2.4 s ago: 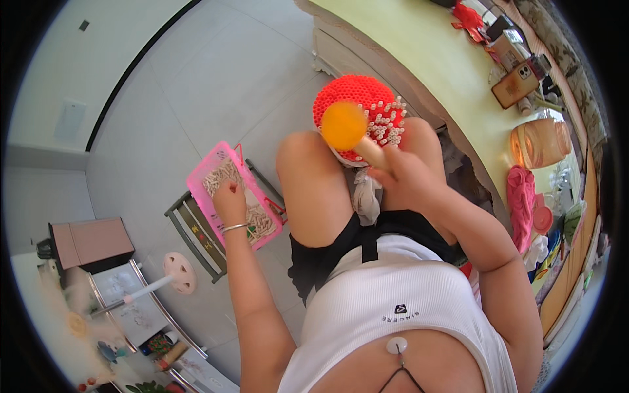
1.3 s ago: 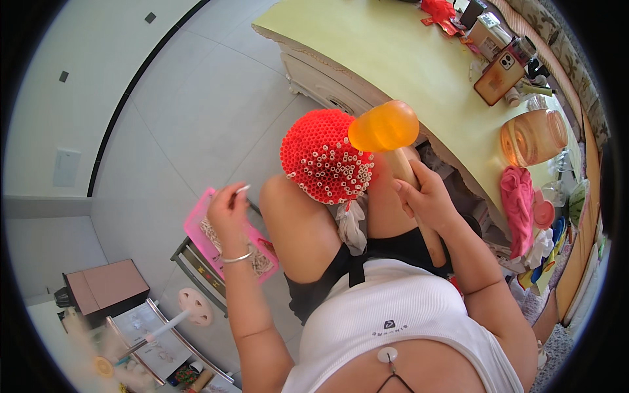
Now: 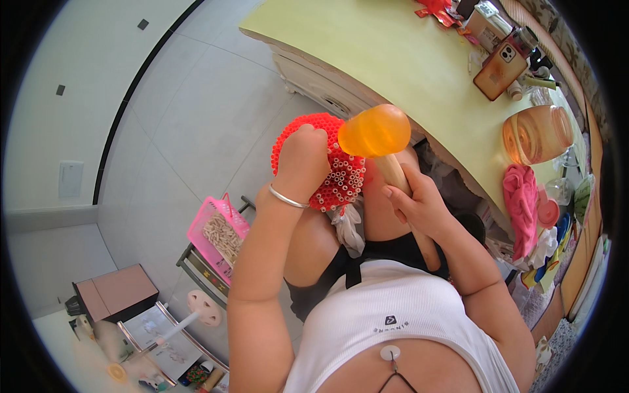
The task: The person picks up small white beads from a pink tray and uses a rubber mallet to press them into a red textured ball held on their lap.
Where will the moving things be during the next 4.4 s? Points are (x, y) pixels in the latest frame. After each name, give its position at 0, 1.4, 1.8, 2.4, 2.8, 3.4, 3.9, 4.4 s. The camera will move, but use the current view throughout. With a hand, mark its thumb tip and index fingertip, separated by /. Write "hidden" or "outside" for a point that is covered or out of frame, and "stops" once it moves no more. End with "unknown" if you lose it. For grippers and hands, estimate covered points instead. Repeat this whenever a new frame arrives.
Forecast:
orange rubber mallet with wooden handle: (379, 140) (391, 140) (392, 140) (393, 141) (393, 141) (392, 142) (355, 120) (370, 120)
small bunch of white tube beads: hidden hidden (222, 252) (255, 191) (306, 139) (292, 141) (280, 144) (283, 138)
left hand: (322, 146)/(320, 145) (239, 229)/(236, 232) (214, 252)/(218, 249) (252, 173)/(264, 166) (319, 140)/(319, 140) (326, 141)/(325, 140) (280, 127)/(293, 121) (282, 127)/(289, 124)
right hand: (385, 190)/(385, 179) (397, 192)/(401, 185) (397, 192)/(401, 186) (398, 188)/(400, 184) (400, 189)/(404, 189) (398, 190)/(402, 188) (371, 182)/(381, 160) (383, 174)/(393, 160)

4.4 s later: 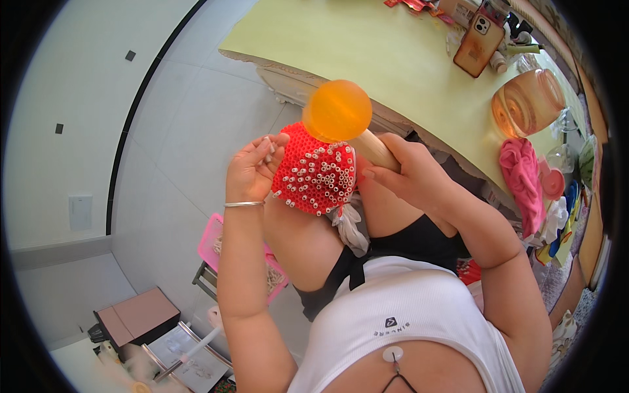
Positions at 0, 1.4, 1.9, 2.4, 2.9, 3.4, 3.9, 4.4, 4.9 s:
orange rubber mallet with wooden handle: (346, 120) (372, 141) (340, 144) (348, 130) (386, 131) (381, 137) (373, 142) (370, 141) (313, 132)
small bunch of white tube beads: (270, 150) hidden (279, 169) (271, 160) (309, 153) (320, 150) (294, 159) (270, 168) (249, 176)
left hand: (267, 140)/(274, 136) (324, 151)/(323, 149) (277, 161)/(285, 150) (269, 162)/(277, 150) (313, 154)/(312, 149) (317, 154)/(314, 148) (316, 155)/(315, 151) (321, 149)/(321, 143) (248, 173)/(250, 161)
right hand: (366, 171)/(377, 156) (382, 188)/(388, 180) (364, 181)/(368, 160) (368, 182)/(374, 160) (394, 181)/(406, 183) (390, 188)/(397, 185) (385, 192)/(392, 189) (383, 192)/(384, 185) (354, 178)/(363, 162)

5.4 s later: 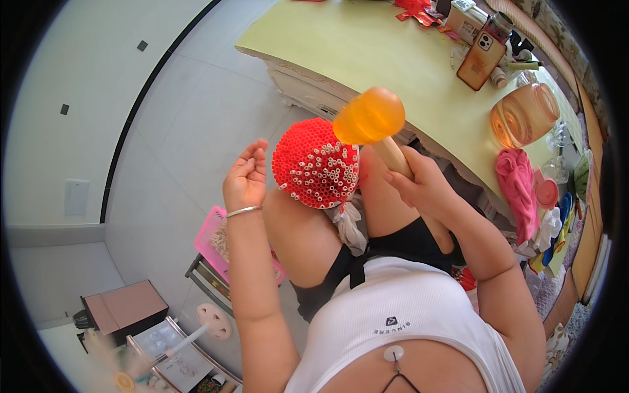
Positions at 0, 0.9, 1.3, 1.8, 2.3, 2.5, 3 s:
orange rubber mallet with wooden handle: (374, 126) (383, 161) stops
small bunch of white tube beads: (247, 162) (272, 151) (289, 150) hidden hidden hidden hidden
left hand: (249, 155)/(252, 146) (272, 147)/(276, 141) (289, 149)/(295, 142) (300, 161)/(302, 161) (304, 163)/(304, 162) (301, 162)/(300, 163) (314, 159)/(310, 160)
right hand: (383, 178)/(388, 163) (393, 196)/(398, 184) stops

